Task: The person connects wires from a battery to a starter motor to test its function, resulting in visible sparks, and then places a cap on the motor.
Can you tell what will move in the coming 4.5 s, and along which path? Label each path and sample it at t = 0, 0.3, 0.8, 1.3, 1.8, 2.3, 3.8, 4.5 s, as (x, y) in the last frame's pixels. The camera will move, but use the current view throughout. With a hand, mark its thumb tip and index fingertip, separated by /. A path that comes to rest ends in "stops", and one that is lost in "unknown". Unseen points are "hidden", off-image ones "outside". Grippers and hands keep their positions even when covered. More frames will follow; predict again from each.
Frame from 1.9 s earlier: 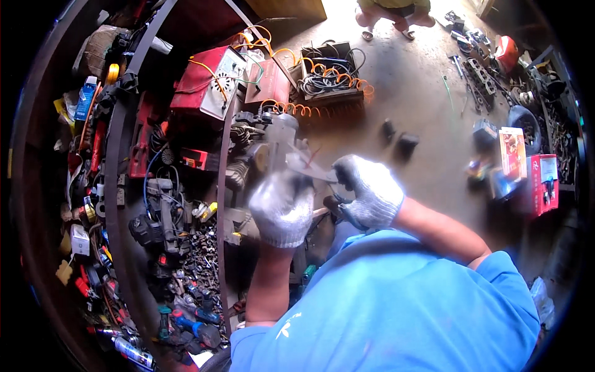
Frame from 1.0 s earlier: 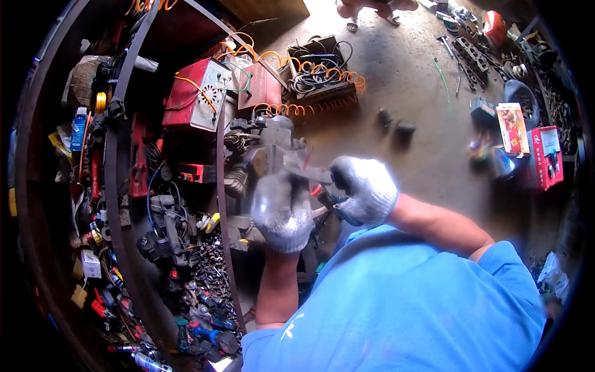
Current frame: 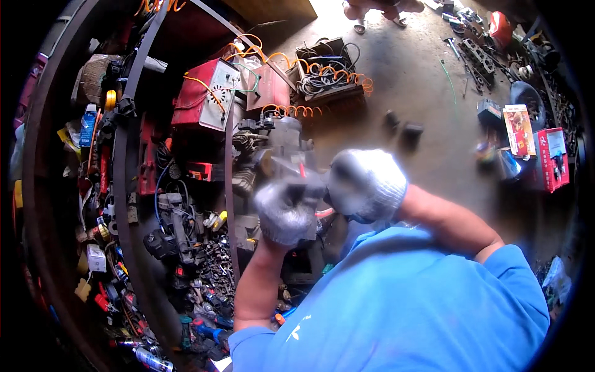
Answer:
metal scissors: (319, 182) (311, 163) (304, 150) (307, 160) (304, 176) (304, 190) (317, 146) hidden
red wire: (324, 213) (315, 199) (315, 199) (302, 175) (302, 209) (301, 226) (251, 185) (261, 206)
left hand: (314, 186)/(313, 181) (300, 169)/(301, 161) (299, 154)/(299, 158) (286, 167)/(283, 153) (285, 184)/(287, 169) (299, 192)/(293, 188) (191, 222)/(200, 217) (227, 203)/(233, 202)
right hand: (333, 197)/(339, 172) (319, 173)/(330, 149) (313, 163)/(327, 144) (306, 180)/(321, 163) (311, 190)/(319, 166) (313, 207)/(324, 187) (305, 176)/(307, 162) (128, 173)/(121, 167)

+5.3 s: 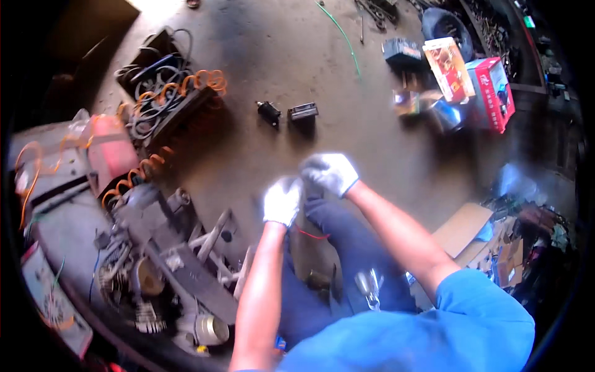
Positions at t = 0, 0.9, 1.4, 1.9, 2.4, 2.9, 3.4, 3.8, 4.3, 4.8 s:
red wire: (313, 235) (297, 135) (306, 145) (291, 111) (323, 124) (324, 122) (323, 123) (295, 111) (294, 104) (285, 92)
left hand: (295, 181)/(293, 180) (292, 125)/(289, 125) (290, 109)/(287, 106) (285, 107)/(283, 105) (288, 109)/(286, 109) (288, 110)/(286, 110) (290, 111)/(290, 106) (288, 108)/(287, 106) (291, 102)/(291, 99) (290, 101)/(291, 100)
right hand: (304, 173)/(302, 166) (294, 113)/(294, 114) (294, 115)/(297, 117) (294, 113)/(297, 115) (292, 111)/(296, 112) (293, 108)/(295, 110) (290, 109)/(297, 106) (295, 113)/(301, 113) (295, 101)/(298, 102) (290, 89)/(292, 85)

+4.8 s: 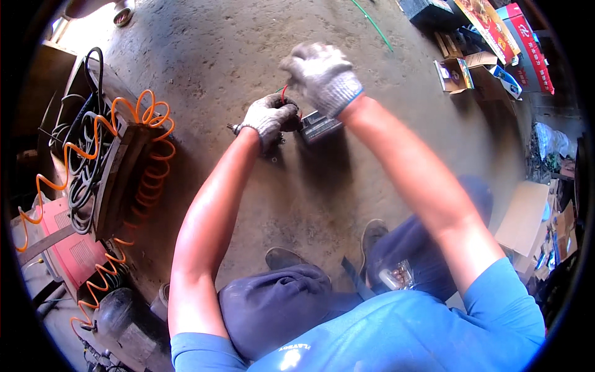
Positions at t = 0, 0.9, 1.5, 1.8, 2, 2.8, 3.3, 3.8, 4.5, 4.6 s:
red wire: (284, 93) (294, 76) (305, 78) (293, 92) (287, 82) (316, 98) (339, 146) (328, 159) (323, 144) (334, 141)
left hand: (298, 109)/(299, 107) (292, 111)/(291, 111) (300, 108)/(296, 106) (296, 113)/(287, 111) (300, 122)/(293, 119) (295, 119)/(291, 118) (230, 113)/(216, 123) (264, 129)/(234, 146) (264, 136)/(233, 147) (264, 133)/(242, 144)
right hand: (294, 83)/(294, 74) (295, 116)/(298, 112) (299, 120)/(293, 116) (309, 88)/(289, 76) (310, 94)/(298, 88) (339, 87)/(327, 82) (359, 180)/(341, 164) (335, 209)/(323, 203) (303, 178)/(295, 174) (301, 172)/(293, 170)

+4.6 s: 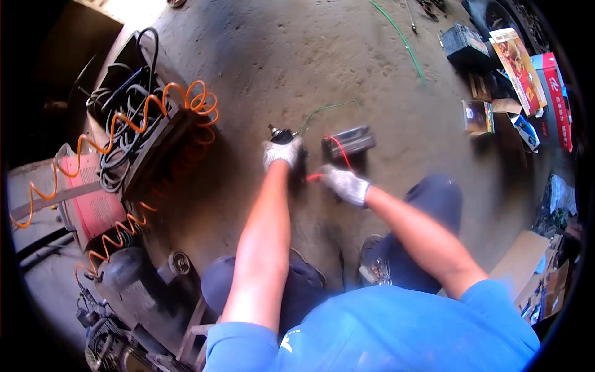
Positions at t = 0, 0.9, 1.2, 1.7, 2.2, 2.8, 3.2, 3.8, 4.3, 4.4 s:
red wire: (347, 160) (334, 155) (333, 162) stops
right hand: (314, 182)/(308, 178) (314, 171)/(312, 174) (309, 169)/(312, 170) (308, 164)/(312, 167) stops

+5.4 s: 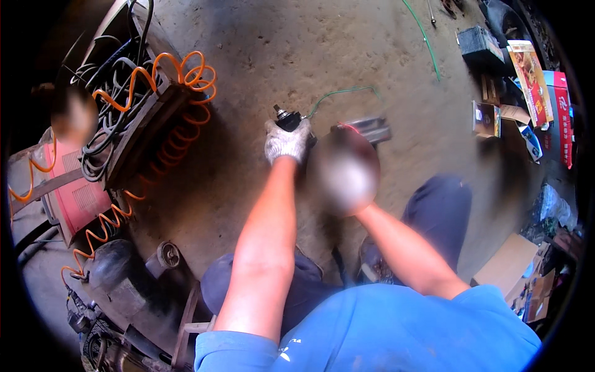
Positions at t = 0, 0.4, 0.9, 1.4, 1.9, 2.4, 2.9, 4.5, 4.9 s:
red wire: (351, 128) (356, 132) (367, 140) (381, 152) (401, 168) stops
black starter motor: (293, 126) (294, 125) (291, 124) (293, 120) (245, 119) (336, 190) (366, 172) (376, 183) (376, 185)
short thin green wire: (344, 90) (344, 90) (344, 90) (316, 96) (382, 50) (410, 81) stops
left hand: (309, 121)/(274, 125) (309, 120)/(274, 125) (306, 119)/(271, 121) (290, 112)/(292, 106) (268, 112)/(242, 100) (332, 179)/(308, 110) (372, 188)/(336, 118) (367, 175)/(332, 126) (373, 176)/(335, 127)
right hand: (326, 175)/(329, 173) (326, 195)/(327, 191) (343, 167)/(343, 160) (330, 104)/(317, 84) (365, 58)/(362, 46) (412, 53)/(407, 48) (405, 153)/(402, 128) (382, 188)/(392, 161) (381, 184)/(393, 155)

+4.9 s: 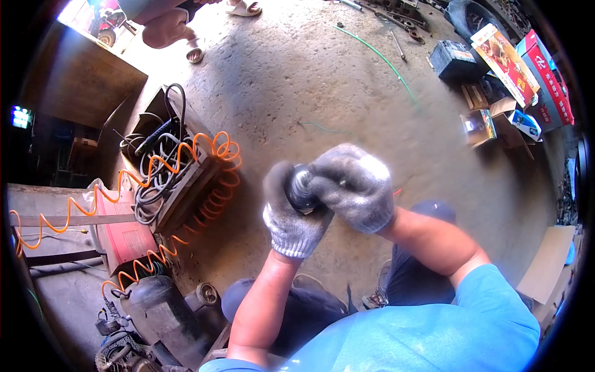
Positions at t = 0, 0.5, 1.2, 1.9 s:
black starter motor: (303, 188) (300, 191) (289, 208) (297, 231)
left hand: (334, 196)/(290, 166) (304, 181)/(295, 165) (297, 202)/(281, 200) (241, 229)/(238, 231)
right hand: (314, 190)/(315, 172) (330, 145)/(321, 142) (330, 139)/(324, 136) (410, 155)/(394, 155)

